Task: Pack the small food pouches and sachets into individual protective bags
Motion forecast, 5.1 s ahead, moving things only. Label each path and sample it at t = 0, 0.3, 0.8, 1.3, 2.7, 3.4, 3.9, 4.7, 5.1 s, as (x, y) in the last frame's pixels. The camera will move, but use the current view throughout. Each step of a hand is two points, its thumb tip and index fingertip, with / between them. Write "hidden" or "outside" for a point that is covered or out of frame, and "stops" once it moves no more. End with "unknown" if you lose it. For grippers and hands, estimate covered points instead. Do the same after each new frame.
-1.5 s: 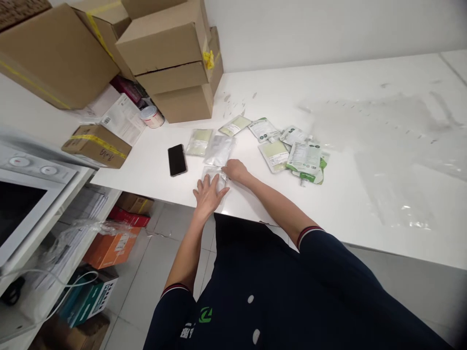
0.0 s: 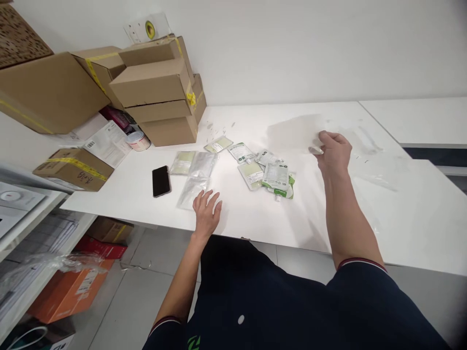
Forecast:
silver and pale green sachet: (251, 174) (251, 174) (251, 174) (251, 174) (251, 171) (241, 203) (239, 213) (239, 206) (231, 198)
clear plastic bag: (296, 134) (236, 172) (230, 202) (206, 195) (234, 204) (240, 192) (237, 194) (234, 188) (239, 189)
left hand: (219, 202)/(218, 194) (240, 198)/(231, 185) (196, 190)/(199, 197) (163, 220)/(169, 222) (223, 226)/(231, 232) (231, 251)/(228, 253) (218, 236)/(220, 231) (215, 207)/(214, 206) (216, 182)/(217, 184)
right hand: (320, 132)/(319, 137) (270, 162)/(275, 168) (246, 178)/(244, 170) (239, 186)/(238, 186) (263, 181)/(259, 178) (253, 200)/(258, 211) (251, 214)/(255, 212) (261, 212)/(257, 194) (239, 209)/(231, 195)

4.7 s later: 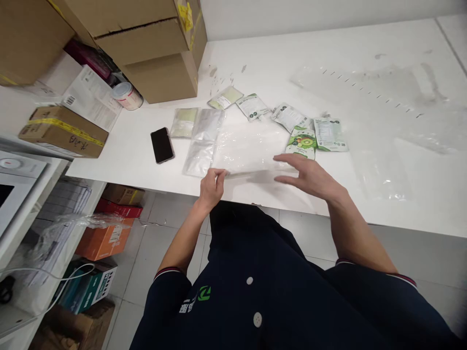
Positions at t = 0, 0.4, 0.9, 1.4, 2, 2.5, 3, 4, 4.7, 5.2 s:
silver and pale green sachet: (250, 172) (240, 163) (239, 168) (235, 163) (236, 171) (251, 176) (251, 179) (235, 160) (228, 145) (228, 145)
clear plastic bag: (247, 151) (250, 152) (246, 154) (240, 162) (249, 163) (250, 165) (249, 170) (235, 160) (228, 145) (228, 145)
clear plastic bag: (381, 170) (381, 170) (381, 170) (381, 170) (381, 170) (381, 170) (381, 170) (381, 170) (368, 176) (446, 134)
left hand: (224, 173)/(223, 172) (223, 146)/(224, 148) (232, 185)/(234, 166) (228, 171)/(225, 172) (235, 164)/(229, 159) (251, 175)/(238, 179) (237, 156)/(227, 145) (226, 156)/(214, 145) (239, 159)/(236, 148) (261, 169)/(262, 164)
right hand: (277, 178)/(272, 158) (249, 175)/(241, 160) (255, 171)/(239, 168) (259, 155)/(249, 149) (244, 181)/(240, 175) (261, 161)/(266, 152) (259, 165)/(264, 147) (241, 141)/(241, 140) (355, 166)/(374, 158) outside

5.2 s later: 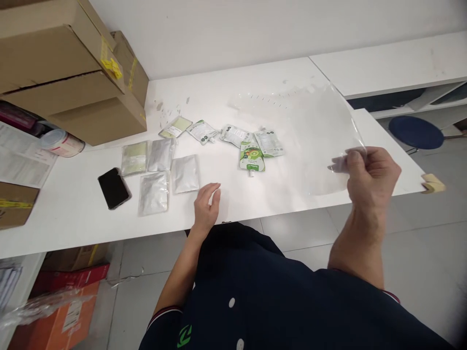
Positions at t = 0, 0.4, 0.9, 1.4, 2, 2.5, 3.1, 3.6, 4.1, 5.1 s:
clear plastic bag: (325, 141) (223, 173) (182, 191) (200, 127) (235, 165) (231, 175) (231, 177) (224, 170) (230, 169) (237, 178)
green and white spout pouch: (252, 156) (252, 156) (251, 155) (285, 161) (302, 157) (234, 185) (224, 193) (224, 190) (224, 183) (226, 182)
left hand: (219, 192)/(220, 185) (207, 185)/(216, 184) (171, 178)/(177, 183) (190, 85)/(188, 96) (224, 188)/(222, 183) (231, 225)/(232, 223) (214, 212)/(218, 219) (208, 188)/(209, 189) (207, 171)/(213, 171) (219, 186)/(211, 176)
right hand: (357, 152)/(353, 152) (253, 167)/(251, 174) (254, 170)/(250, 159) (295, 173)/(290, 168) (309, 172)/(310, 170) (246, 182)/(244, 179) (233, 206)/(227, 187) (236, 186)/(235, 188) (240, 185)/(225, 177) (233, 190)/(229, 181)

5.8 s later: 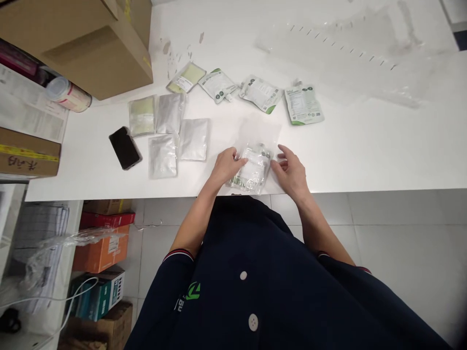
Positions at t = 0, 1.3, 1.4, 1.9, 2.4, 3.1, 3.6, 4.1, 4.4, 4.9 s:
clear plastic bag: (254, 157) (236, 168) (233, 170) (219, 155) (214, 159) stops
green and white spout pouch: (250, 169) (234, 171) (231, 173) (218, 157) (214, 161) stops
green and white spout pouch: (303, 104) (303, 104) (303, 104) (303, 104) (303, 104) (303, 104) (304, 105) (339, 114) (341, 123) (368, 117)
clear ribbed air-column bag: hidden (377, 72) (377, 72) (377, 72) (344, 91) (293, 121) (275, 139) stops
left hand: (247, 160)/(235, 162) (229, 145)/(225, 150) (225, 145)/(223, 150) (238, 174)/(229, 153) (235, 173)/(225, 153) (248, 168)/(244, 149) (241, 177)/(252, 169) (246, 173)/(252, 169) stops
right hand: (271, 163)/(276, 148) (246, 141)/(250, 144) (242, 147)/(245, 148) (226, 145)/(229, 138) unknown

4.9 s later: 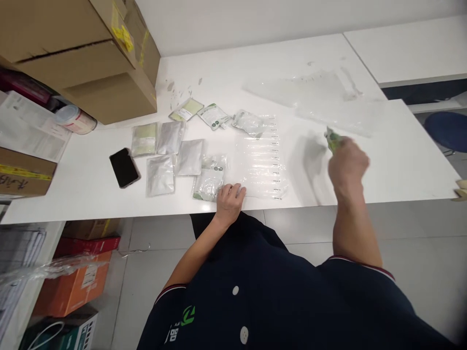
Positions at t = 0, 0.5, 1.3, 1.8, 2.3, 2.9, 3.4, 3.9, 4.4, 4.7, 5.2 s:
green and white spout pouch: (335, 142) (264, 178) (260, 178) (260, 183) (258, 160) (260, 163) (260, 167) (258, 166) (261, 174) (258, 177) (253, 173)
clear ribbed air-column bag: (259, 160) (259, 160) (262, 155) (260, 153) (259, 151) (258, 151) (264, 165) (260, 165) (265, 171) (261, 172) (255, 169)
left hand: (241, 192)/(246, 189) (241, 194)/(245, 196) (244, 195)/(246, 198) (244, 192)/(245, 192) (237, 146)/(242, 143) (253, 174)/(253, 161) (253, 157)/(246, 155) (251, 158)/(248, 158) (250, 173)/(245, 170) (263, 159)/(256, 160) (248, 148)/(246, 140)
right hand: (338, 145)/(334, 142) (279, 168)/(277, 172) (270, 202)/(263, 179) (283, 194)/(274, 189) (266, 149)/(271, 153) (273, 172)/(265, 157) (282, 166)/(279, 172) (281, 164)/(279, 167) (278, 153)/(281, 157) (263, 148)/(262, 141) (263, 152)/(259, 148)

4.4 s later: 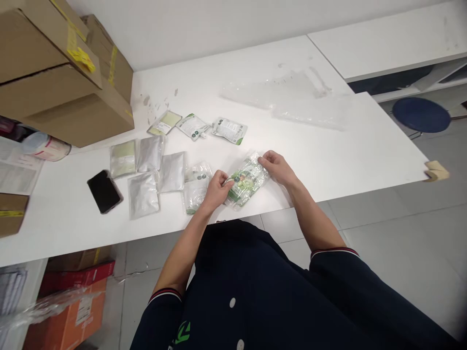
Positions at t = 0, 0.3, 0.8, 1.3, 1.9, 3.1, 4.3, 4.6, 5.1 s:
green and white spout pouch: (244, 182) (242, 186) (237, 182) (236, 185) (215, 168) (211, 167) stops
clear ribbed air-column bag: (246, 180) (242, 182) (237, 179) (236, 182) (216, 168) (211, 167) stops
clear ribbed air-column bag: (271, 91) (271, 91) (271, 91) (271, 91) (271, 91) (250, 100) (254, 176) (257, 179) (257, 179)
green and white spout pouch: (230, 130) (230, 130) (230, 130) (230, 130) (230, 130) (230, 130) (230, 130) (230, 132) (242, 112)
left hand: (234, 182)/(228, 179) (243, 167)/(238, 169) (228, 158)/(226, 150) (228, 166)/(229, 164) (216, 167)/(213, 165) (221, 171)/(215, 161) (227, 200)/(233, 203) (238, 206)/(242, 208) (240, 207)/(247, 202)
right hand: (258, 159)/(262, 162) (243, 156)/(241, 149) (243, 160)/(240, 156) (239, 164)/(239, 163) (212, 149)/(213, 145) (261, 101)/(258, 102) (263, 158)/(267, 142) (244, 139)/(244, 126) (251, 118)/(250, 118)

